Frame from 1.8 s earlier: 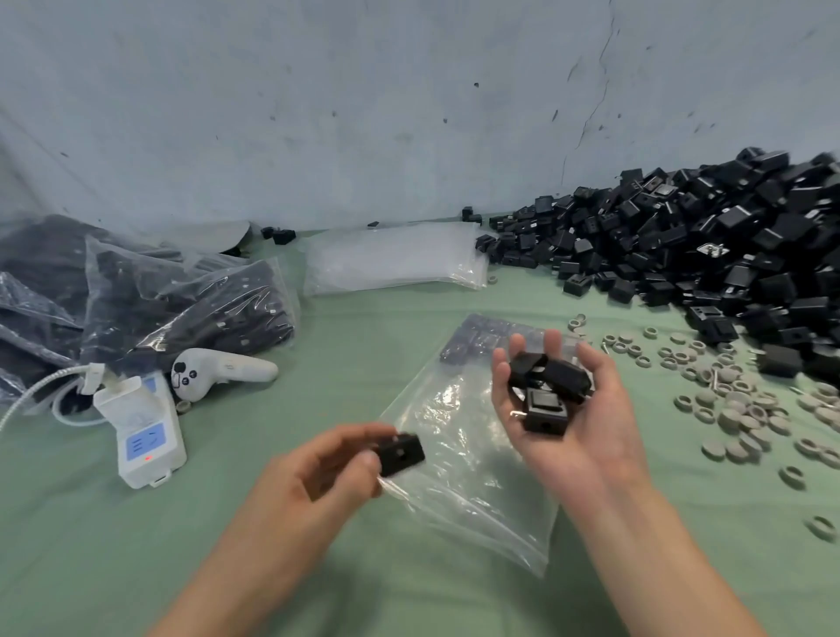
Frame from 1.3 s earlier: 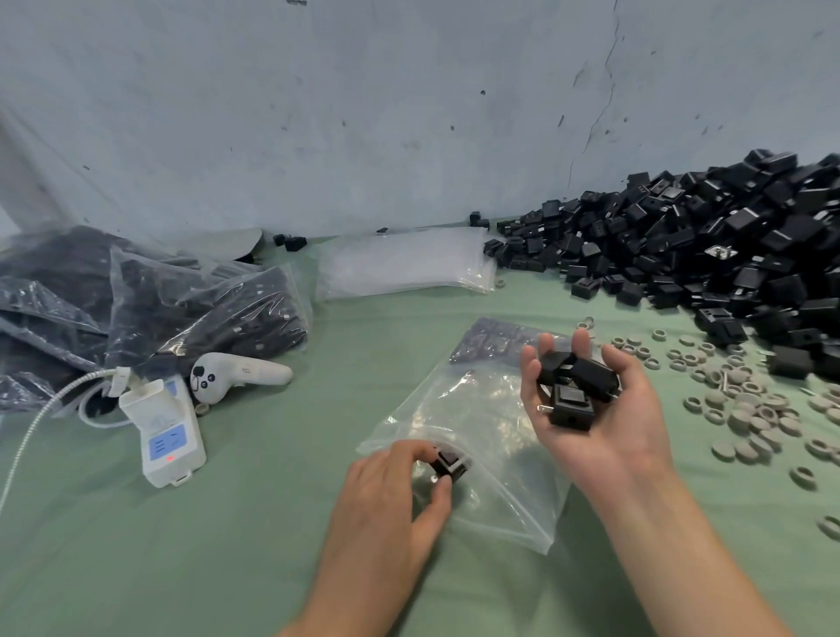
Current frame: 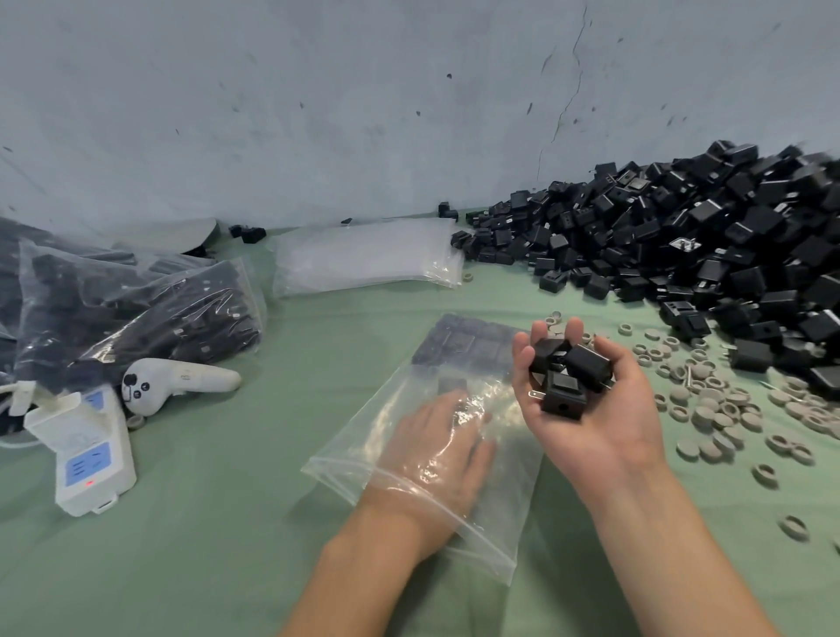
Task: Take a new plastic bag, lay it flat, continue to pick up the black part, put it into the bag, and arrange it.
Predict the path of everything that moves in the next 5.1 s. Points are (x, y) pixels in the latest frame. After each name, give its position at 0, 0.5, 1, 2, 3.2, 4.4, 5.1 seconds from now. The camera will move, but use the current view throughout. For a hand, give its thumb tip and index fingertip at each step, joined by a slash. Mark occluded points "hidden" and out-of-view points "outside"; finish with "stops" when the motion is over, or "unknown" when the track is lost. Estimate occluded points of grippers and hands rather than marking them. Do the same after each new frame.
black plug adapter: (563, 395) (561, 399) (567, 406) (524, 485) (434, 476) (480, 405) hidden
black plug adapter: (589, 366) (587, 370) (597, 376) (583, 437) (635, 402) (637, 376) (646, 377)
black plug adapter: (549, 355) (548, 359) (555, 364) (534, 421) (595, 390) (600, 365) (609, 365)
right hand: (583, 334)/(569, 316) (583, 336)/(566, 321) (592, 340)/(576, 325) (572, 385)/(554, 375) (631, 368)/(620, 360) (626, 347)/(622, 338) (634, 348)/(632, 337)

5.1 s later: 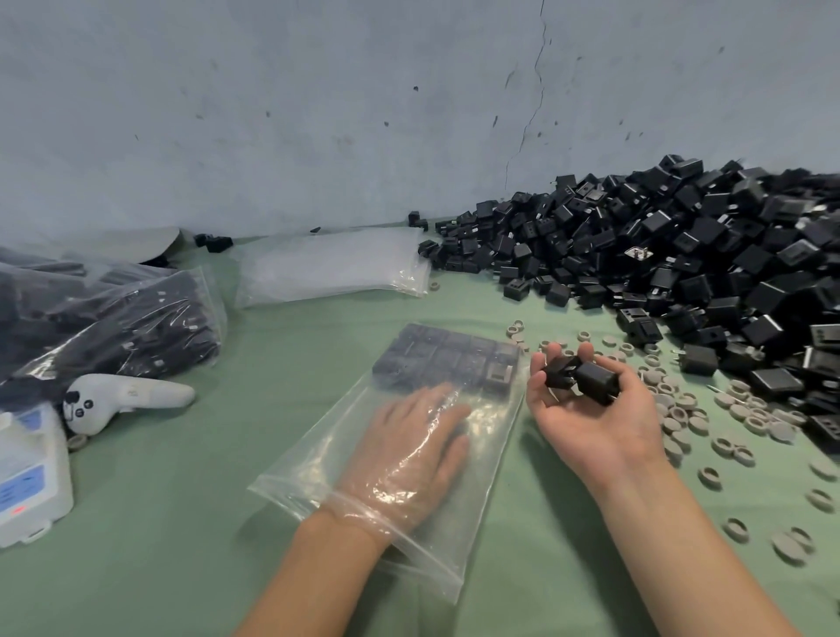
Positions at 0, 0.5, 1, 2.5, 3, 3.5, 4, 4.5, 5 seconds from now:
clear zip plastic bag: (407, 447) (400, 437) (381, 466) (400, 442) stops
black plug adapter: (596, 382) (575, 387) (393, 418) (417, 466) (438, 449) (451, 442) (457, 404) (456, 393) hidden
black plug adapter: (562, 372) (536, 372) (425, 463) (519, 415) (526, 414) (533, 415) (532, 416) (531, 418) (539, 383)
left hand: (465, 428)/(469, 397) (381, 503)/(427, 509) (346, 437)/(370, 436) (423, 466)/(434, 427) (437, 487)/(447, 453) (458, 474)/(461, 466) (474, 447)/(477, 422) (477, 427)/(479, 389) (436, 452)/(463, 433)
right hand: (585, 354)/(582, 344) (558, 352)/(557, 337) (393, 445)/(375, 391) (509, 417)/(470, 393) (513, 411)/(480, 393) (525, 411)/(486, 408) (521, 411)/(489, 399) (523, 411)/(489, 401) (509, 360)/(488, 358)

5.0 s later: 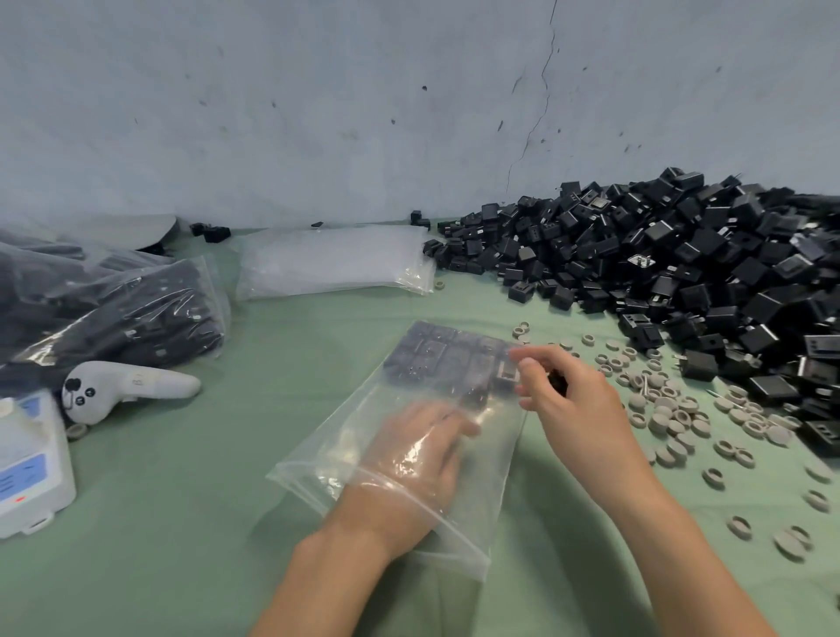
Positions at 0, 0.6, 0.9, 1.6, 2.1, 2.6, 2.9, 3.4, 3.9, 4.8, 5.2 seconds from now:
clear zip plastic bag: (420, 436) (425, 459) (425, 459) (425, 459) (430, 431) (427, 440) (429, 435) (431, 437) (429, 437) (424, 416) (424, 416)
black plug adapter: (556, 382) (434, 397) (391, 405) (383, 536) (439, 461) (498, 422) (497, 411) (506, 399) (507, 399) hidden hidden
left hand: (452, 447)/(479, 429) (397, 431)/(409, 406) (406, 421)/(382, 412) (387, 546)/(403, 532) (447, 477)/(453, 481) (471, 471)/(502, 435) (477, 451)/(496, 436) (505, 434)/(519, 416) (490, 423)/(509, 385) (354, 542)/(407, 555) (623, 396)/(628, 361)
right hand: (527, 359)/(506, 356) (433, 388)/(400, 344) (403, 412)/(362, 357) (506, 397)/(485, 360) (527, 396)/(522, 394) (531, 393)/(526, 395) (526, 408)/(527, 458) (518, 417)/(523, 462) (514, 427)/(525, 472) (599, 411)/(591, 394) (733, 391)/(723, 376)

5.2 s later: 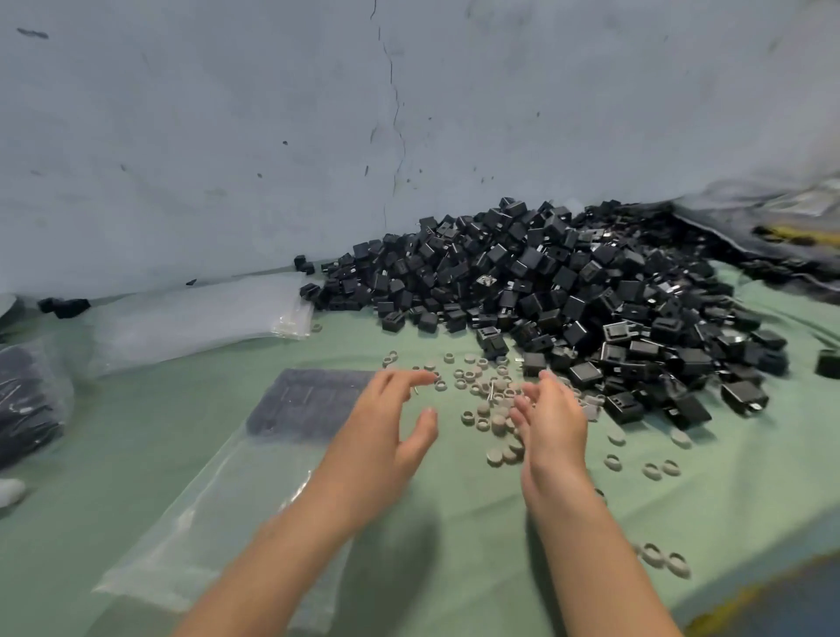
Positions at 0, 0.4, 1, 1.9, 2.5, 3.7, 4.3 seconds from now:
black plug adapter: hidden hidden hidden (486, 319) (465, 310) outside outside
bunch of black plug adapters: hidden hidden hidden (494, 292) (490, 333) (413, 506) (417, 505)
left hand: (437, 410)/(440, 377) (562, 364)/(533, 308) (559, 352)/(531, 319) (494, 268)/(506, 277) (519, 327)/(516, 309) (119, 627)/(105, 622) (184, 590)/(196, 598)
right hand: (539, 384)/(534, 373) (584, 374)/(571, 374) (573, 366)/(568, 361) (567, 353)/(557, 342) (499, 324)/(468, 311) (439, 467)/(402, 449) (439, 468)/(403, 450)

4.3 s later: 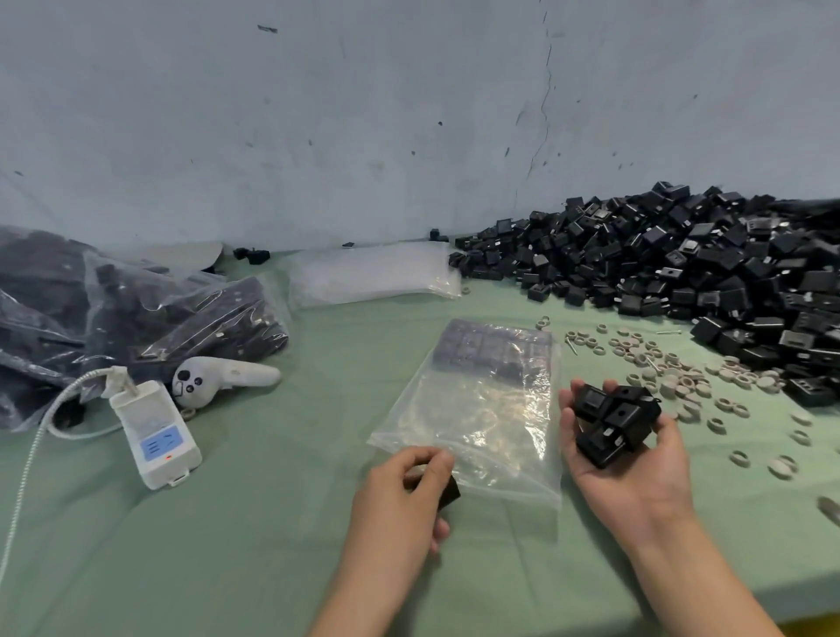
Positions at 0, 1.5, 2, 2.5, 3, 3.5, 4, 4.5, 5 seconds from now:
black plug adapter: (437, 489) (453, 422) (433, 390) (433, 380) (435, 373) (434, 370) hidden hidden hidden
black plug adapter: (633, 401) (626, 386) (624, 367) (616, 348) (594, 313) (570, 308) (550, 336) (472, 398) (372, 441)
black plug adapter: (591, 403) (587, 391) (586, 374) (578, 355) (558, 325) (533, 323) (517, 361) (451, 438) (489, 408)
bunch of black plug adapters: (614, 432) (611, 417) (610, 399) (600, 378) (582, 344) (557, 342) (548, 381) (499, 448) (530, 418)
left hand: (445, 451)/(453, 459) (501, 474)/(501, 462) (470, 429)/(466, 390) (456, 416)/(452, 385) (453, 421)/(457, 381) (455, 421)/(462, 390) (469, 408)/(497, 402) (472, 419)/(468, 399) (353, 428)/(382, 449)
right hand: (636, 405)/(604, 384) (626, 389)/(600, 367) (627, 373)/(601, 353) (615, 352)/(591, 333) (596, 319)/(568, 305) (568, 309)/(538, 299) (549, 324)/(513, 334) (479, 365)/(428, 413) (512, 344)/(466, 375)

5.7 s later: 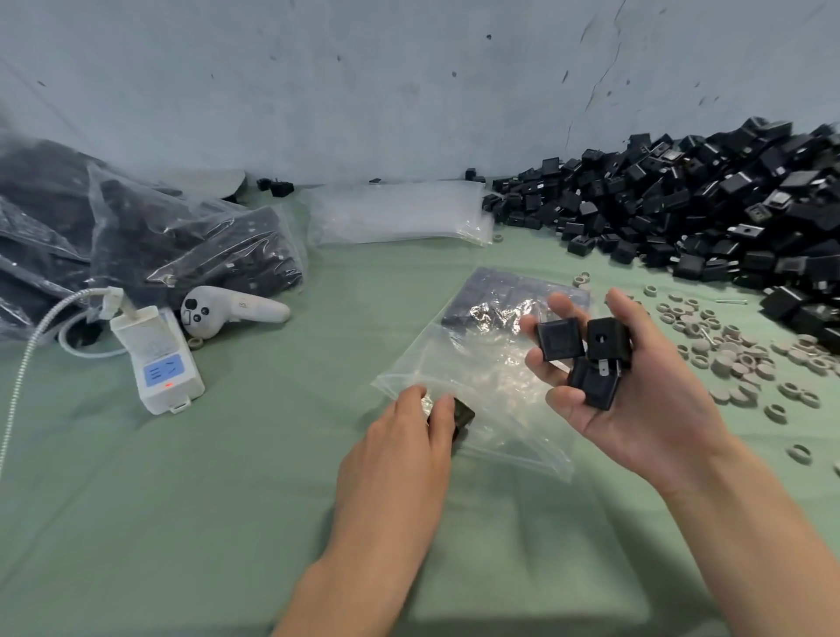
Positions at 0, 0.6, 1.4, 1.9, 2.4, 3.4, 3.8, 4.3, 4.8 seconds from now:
black plug adapter: (454, 416) (475, 416) (488, 347) (485, 324) hidden hidden hidden hidden hidden
black plug adapter: (560, 339) (579, 334) (601, 323) (602, 290) (596, 301) (496, 386) (459, 437) (457, 421) (488, 393)
bunch of black plug adapters: (601, 361) (617, 356) (634, 343) (630, 309) (626, 316) (542, 389) (593, 366) (608, 363) (624, 363)
left hand: (447, 396)/(437, 397) (491, 447)/(495, 408) (515, 389)/(508, 342) (515, 372)/(515, 323) (498, 364)/(510, 338) (520, 407)/(504, 367) (451, 457)/(485, 426) (452, 440)/(469, 404) (489, 422)/(486, 421)
right hand: (596, 287)/(544, 301) (616, 293)/(570, 300) (633, 293)/(606, 290) (638, 271)/(602, 264) (632, 272)/(593, 275) (527, 308)/(494, 354) (570, 311)/(571, 324) (591, 312)/(587, 315) (616, 336)/(610, 309)

